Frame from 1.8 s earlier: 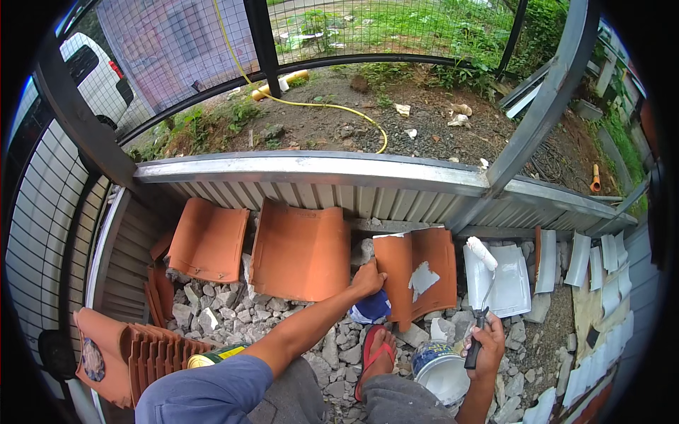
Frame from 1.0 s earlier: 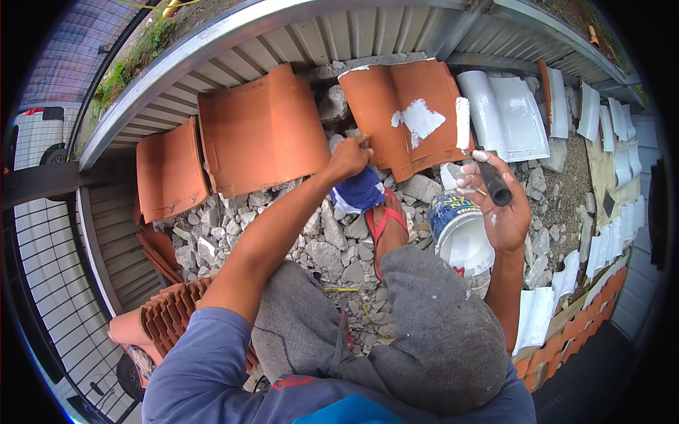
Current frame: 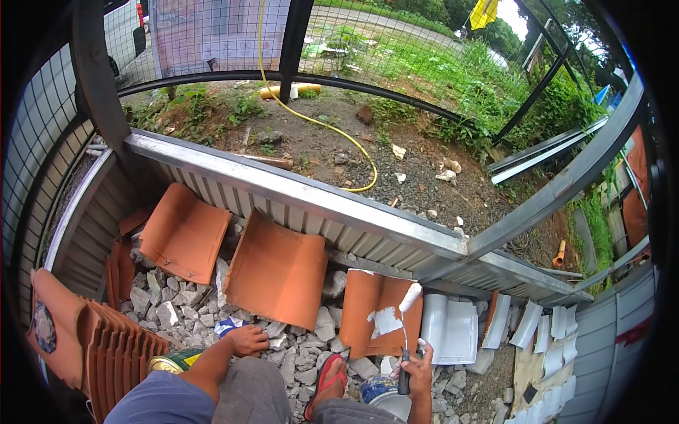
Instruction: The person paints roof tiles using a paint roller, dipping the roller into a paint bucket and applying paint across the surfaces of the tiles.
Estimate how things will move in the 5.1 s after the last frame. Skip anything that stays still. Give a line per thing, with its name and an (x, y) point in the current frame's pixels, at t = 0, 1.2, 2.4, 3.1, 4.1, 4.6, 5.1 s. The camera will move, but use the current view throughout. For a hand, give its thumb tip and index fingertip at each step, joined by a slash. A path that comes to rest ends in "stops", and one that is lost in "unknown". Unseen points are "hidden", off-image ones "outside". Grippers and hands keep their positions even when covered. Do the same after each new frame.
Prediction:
small paint roller with black handle: (405, 334) (387, 348) (374, 347) (379, 340) (392, 332) (403, 325) (435, 323)
right hand: (405, 363)/(415, 345) (391, 360)/(395, 356) (372, 357)/(377, 353) (380, 344)/(383, 341) (388, 334)/(390, 335) (399, 329)/(402, 329) (447, 319)/(447, 320)

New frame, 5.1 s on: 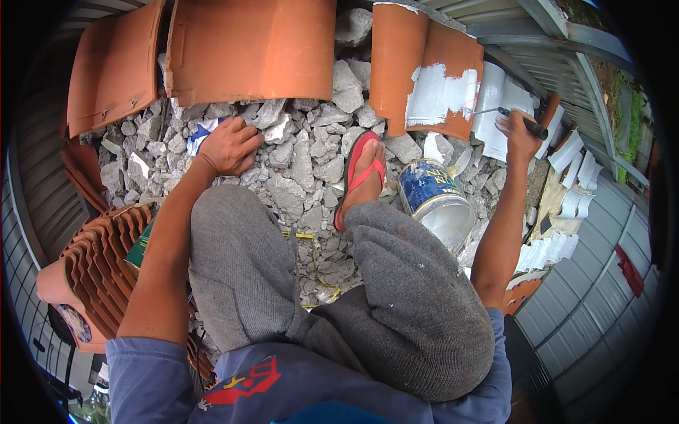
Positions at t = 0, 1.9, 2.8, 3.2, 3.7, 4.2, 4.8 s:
small paint roller with black handle: (496, 109) (451, 91) (442, 115) (435, 131) (494, 170) (453, 286) (449, 263)
blue and white rag: (201, 137) (201, 138) (200, 137) (200, 137) (197, 134) (197, 131) (248, 149)
left hand: (249, 153)/(259, 138) (248, 154)/(258, 139) (247, 155)/(257, 139) (246, 155)/(257, 139) (241, 149)/(253, 134) (246, 140)/(254, 126) (265, 118)/(265, 109)
right hand: (514, 110)/(512, 110) (462, 88)/(458, 93) (450, 116)/(450, 120) (438, 130)/(440, 133) (515, 193)/(515, 184) (454, 297)/(461, 291) (448, 272)/(453, 266)

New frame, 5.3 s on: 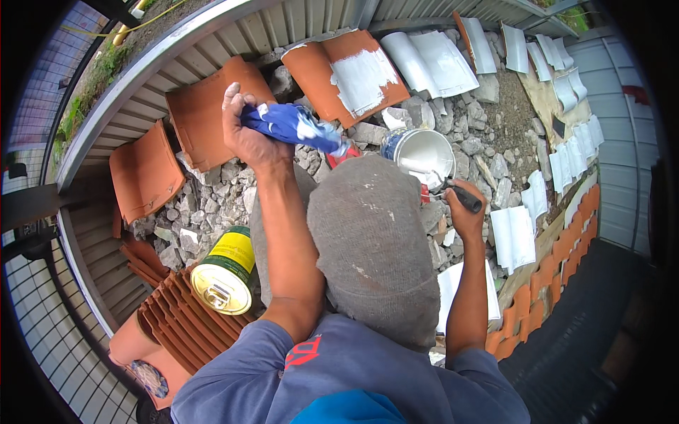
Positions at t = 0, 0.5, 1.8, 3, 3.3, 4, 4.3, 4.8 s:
small paint roller with black handle: (442, 185) (443, 176) (449, 180) (340, 62) (352, 45) (356, 42) (362, 49) (388, 44)
blue and white rag: (291, 126) (253, 125) (249, 188) (258, 198) stops
left hand: (231, 95)/(234, 81) (222, 48)/(235, 32) (232, 189)/(220, 189) (233, 196)/(223, 200) stops
right hand: (449, 192)/(451, 185) (449, 188)/(453, 181) (453, 187)/(456, 180) (343, 54)/(350, 60) (348, 43)/(359, 47) (354, 45)/(359, 43) (366, 45)/(370, 46) (394, 37)/(398, 38)

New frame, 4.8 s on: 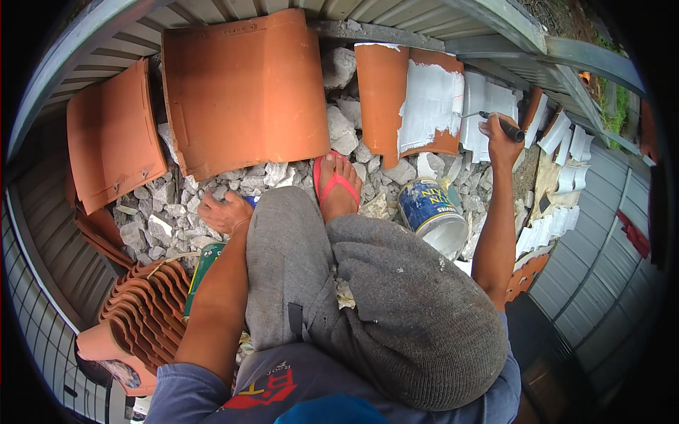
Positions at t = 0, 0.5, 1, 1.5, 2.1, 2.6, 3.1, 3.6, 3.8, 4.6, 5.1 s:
small paint roller with black handle: (481, 113) (460, 89) (462, 83) (455, 77) (453, 72) (443, 73) (467, 96) (477, 96) (482, 130) (458, 136) (426, 152)
blue and white rag: (249, 200) (248, 201) (249, 202) (249, 203) (248, 201) (249, 201) (248, 202) (248, 200) (248, 201) (255, 201) (264, 207)
right hand: (492, 115)/(493, 114) (465, 90)/(468, 92) (468, 79)/(472, 82) (464, 74)/(465, 76) (467, 68)/(464, 71) (457, 72)/(456, 73) (477, 94)/(476, 96) (492, 101)/(490, 104) (499, 136)/(494, 138) (465, 145)/(468, 141) (440, 179)/(439, 158)

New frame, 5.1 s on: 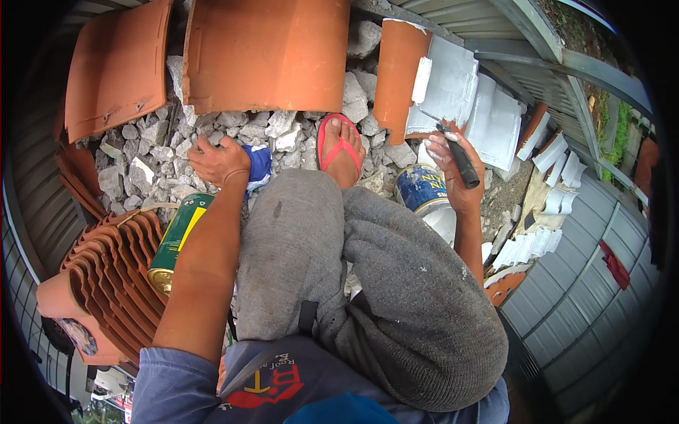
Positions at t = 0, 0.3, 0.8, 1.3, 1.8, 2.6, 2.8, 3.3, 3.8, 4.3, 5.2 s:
small paint roller with black handle: (439, 125) (441, 173) (435, 131) (447, 93) (459, 140) (451, 137) (445, 138) (447, 137) (462, 136) (449, 140) (480, 165)
blue and white rag: (257, 165) (253, 162) (246, 159) (240, 159) (242, 161) (244, 161) (242, 161) (243, 160) (245, 161) stops
right hand: (450, 154)/(451, 134) (459, 187)/(451, 169) (453, 155)/(448, 153) (456, 112)/(452, 110) (479, 170)/(479, 159) (468, 166)/(468, 156) (465, 169)/(465, 159) (470, 168)/(469, 157) (479, 171)/(477, 162) (464, 173)/(466, 166) (481, 190)/(483, 186)

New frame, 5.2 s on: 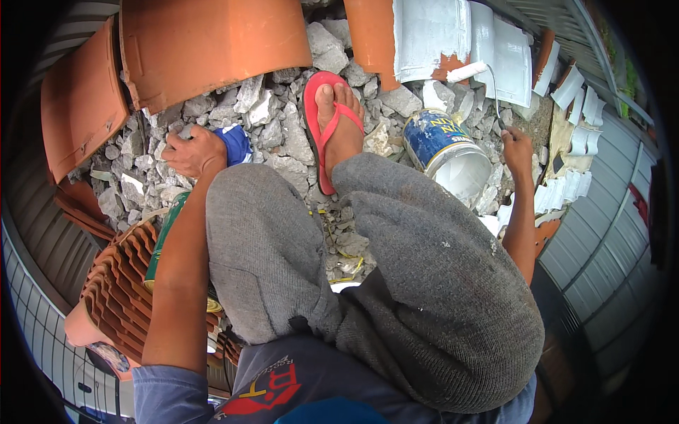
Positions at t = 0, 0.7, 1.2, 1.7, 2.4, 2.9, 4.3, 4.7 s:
small paint roller with black handle: (495, 101) (509, 101) (466, 67) (488, 73) (504, 78) (462, 54) (455, 60) (445, 79)
right hand: (502, 130)/(503, 125) (519, 137)/(521, 133) (499, 92)/(498, 85) (518, 102)/(517, 94) (529, 111)/(530, 104) (497, 72)/(497, 68) (493, 88)/(494, 84) (479, 102)/(481, 102)

